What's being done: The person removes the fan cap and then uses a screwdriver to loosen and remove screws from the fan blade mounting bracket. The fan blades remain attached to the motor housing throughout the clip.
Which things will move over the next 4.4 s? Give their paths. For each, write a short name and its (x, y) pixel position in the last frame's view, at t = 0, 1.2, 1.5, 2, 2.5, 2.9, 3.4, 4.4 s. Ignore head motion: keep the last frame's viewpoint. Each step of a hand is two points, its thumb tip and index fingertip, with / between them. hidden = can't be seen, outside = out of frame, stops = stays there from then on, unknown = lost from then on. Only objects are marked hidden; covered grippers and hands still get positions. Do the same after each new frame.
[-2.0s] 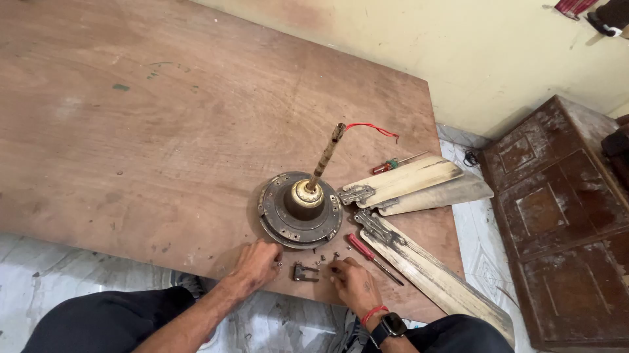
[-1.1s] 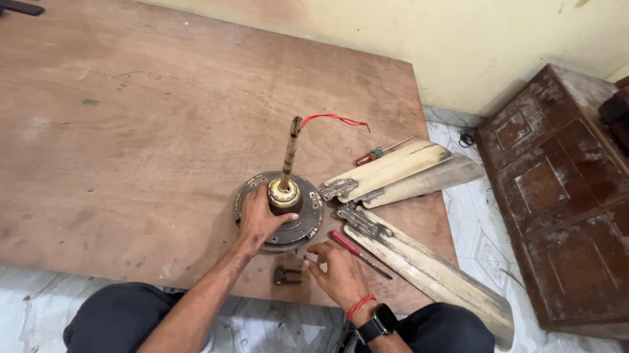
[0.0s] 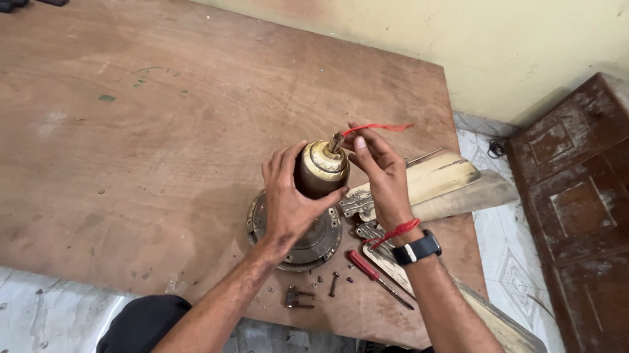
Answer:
brown and gold fan cap: (321, 169) (326, 172) (319, 165) (323, 163) (335, 149) (347, 149) (527, 160) (447, 242)
fan motor with downrod and red wires: (301, 229) (301, 229) (301, 229) (301, 229) (301, 229) (301, 229) (297, 210) (302, 208)
left hand: (343, 192)/(304, 144) (352, 191)/(310, 145) (345, 177)/(299, 142) (349, 182)/(312, 138) (364, 176)/(324, 118) (358, 189)/(318, 117) (326, 163)/(318, 123) (316, 170)/(315, 158)
right hand: (359, 143)/(352, 126) (351, 153)/(348, 145) (346, 151)/(343, 143) (350, 158)/(347, 150) (353, 162)/(375, 132) (342, 174)/(376, 126) (556, 164)/(535, 163) (439, 224)/(481, 211)

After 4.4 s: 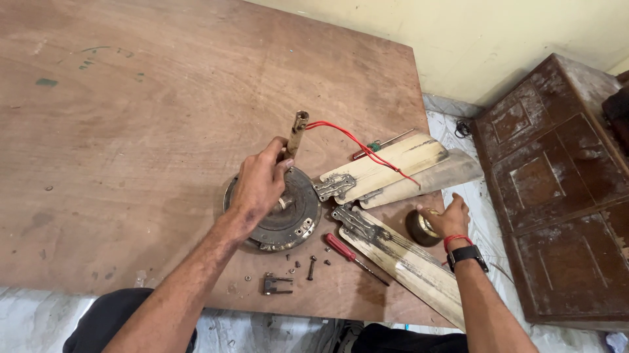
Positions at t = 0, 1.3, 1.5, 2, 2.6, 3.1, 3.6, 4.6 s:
left hand: (288, 163)/(286, 150) (294, 170)/(277, 143) (294, 175)/(279, 149) (289, 176)/(277, 167) (283, 182)/(291, 157) (303, 186)/(273, 172) (276, 202)/(289, 158) (284, 183)/(294, 166)
right hand: (416, 209)/(456, 194) (321, 248)/(330, 231) (300, 259)/(314, 243) (312, 247)/(327, 215) (310, 240)/(322, 212) (307, 248)/(322, 219) (306, 249)/(321, 214) (307, 248)/(322, 214)

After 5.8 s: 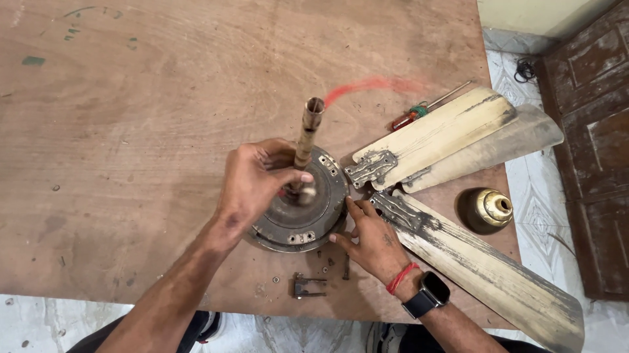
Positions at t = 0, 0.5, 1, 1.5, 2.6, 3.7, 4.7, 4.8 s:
left hand: (305, 178)/(304, 156) (313, 188)/(296, 127) (311, 182)/(299, 159) (306, 186)/(308, 133) (309, 172)/(312, 150) (313, 181)/(281, 142) (299, 179)/(310, 132) (308, 174)/(318, 143)

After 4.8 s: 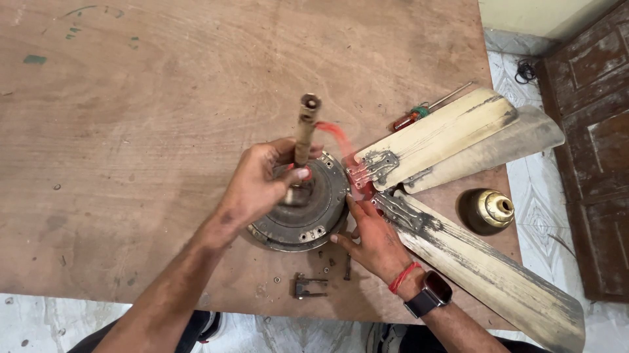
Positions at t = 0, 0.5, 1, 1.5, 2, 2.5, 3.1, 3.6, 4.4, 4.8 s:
left hand: (311, 174)/(322, 143) (320, 181)/(308, 125) (316, 176)/(302, 145) (313, 172)/(318, 150) (312, 179)/(310, 134) (320, 184)/(292, 158) (317, 179)/(301, 160) (315, 170)/(306, 152) (327, 178)/(297, 151) (312, 175)/(317, 149)

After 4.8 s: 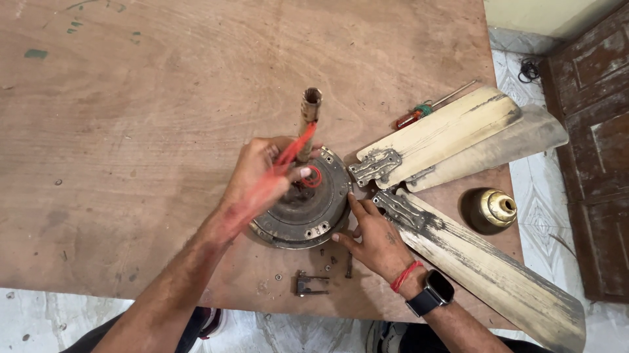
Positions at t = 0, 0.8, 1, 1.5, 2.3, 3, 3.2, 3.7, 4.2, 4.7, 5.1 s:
red-handled screwdriver: hidden hidden hidden hidden (395, 251) (379, 233) (380, 230) (378, 221) (381, 220) (383, 224) (381, 229)
dark metal shackle clamp: (311, 284) (311, 284) (311, 284) (311, 284) (311, 284) (311, 284) (311, 284) (299, 273) (268, 267) (239, 261) (238, 268)
left hand: (313, 172)/(318, 145) (315, 173)/(301, 157) (312, 167)/(301, 147) (309, 166)/(303, 145) (305, 191)/(286, 176) (314, 261)/(327, 267) (313, 285)/(330, 288) (323, 297)/(328, 277) (307, 297)/(313, 278) (270, 264)/(277, 259) (275, 266)/(282, 266)
right hand: (335, 238)/(352, 192) (343, 232)/(353, 228) (339, 234)/(342, 237) (349, 216)/(348, 217) (384, 207)/(387, 201) (373, 236)/(379, 225) (373, 237)/(376, 221) (366, 231)/(374, 215) (373, 224)/(375, 211) (373, 228)/(373, 217) (373, 235)/(369, 223)

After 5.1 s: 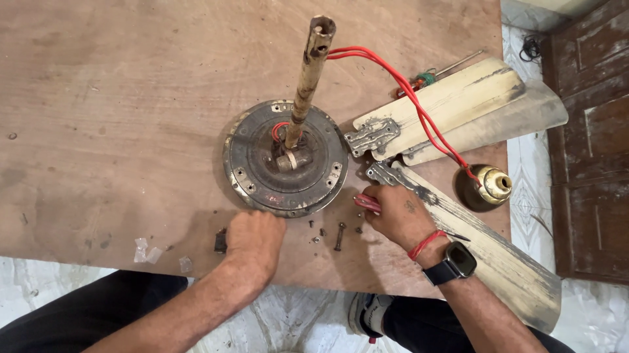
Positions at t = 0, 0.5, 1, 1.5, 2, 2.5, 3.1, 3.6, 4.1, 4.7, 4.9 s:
red-handled screwdriver: (375, 207) (363, 218) (347, 224) (339, 227) (342, 222) (345, 221) (350, 218) (353, 214) (349, 217) (351, 214) (356, 211)
left hand: (262, 240)/(270, 241) (300, 244)/(319, 230) (305, 243)/(312, 237) (298, 245)/(305, 240) (297, 246)/(304, 234) (301, 245)/(307, 237) (306, 237)/(312, 230) (309, 238)/(313, 229) (305, 249)/(308, 247) (301, 252)/(305, 251) (300, 254)/(305, 253)
right hand: (367, 213)/(364, 201) (355, 224)/(354, 214) (341, 226)/(336, 216) (328, 231)/(323, 217) (330, 232)/(330, 214) (338, 230)/(335, 214) (333, 231)/(340, 222) (338, 227)/(343, 220) (341, 225)/(345, 217) (342, 226)/(347, 212) (349, 224)/(354, 213)

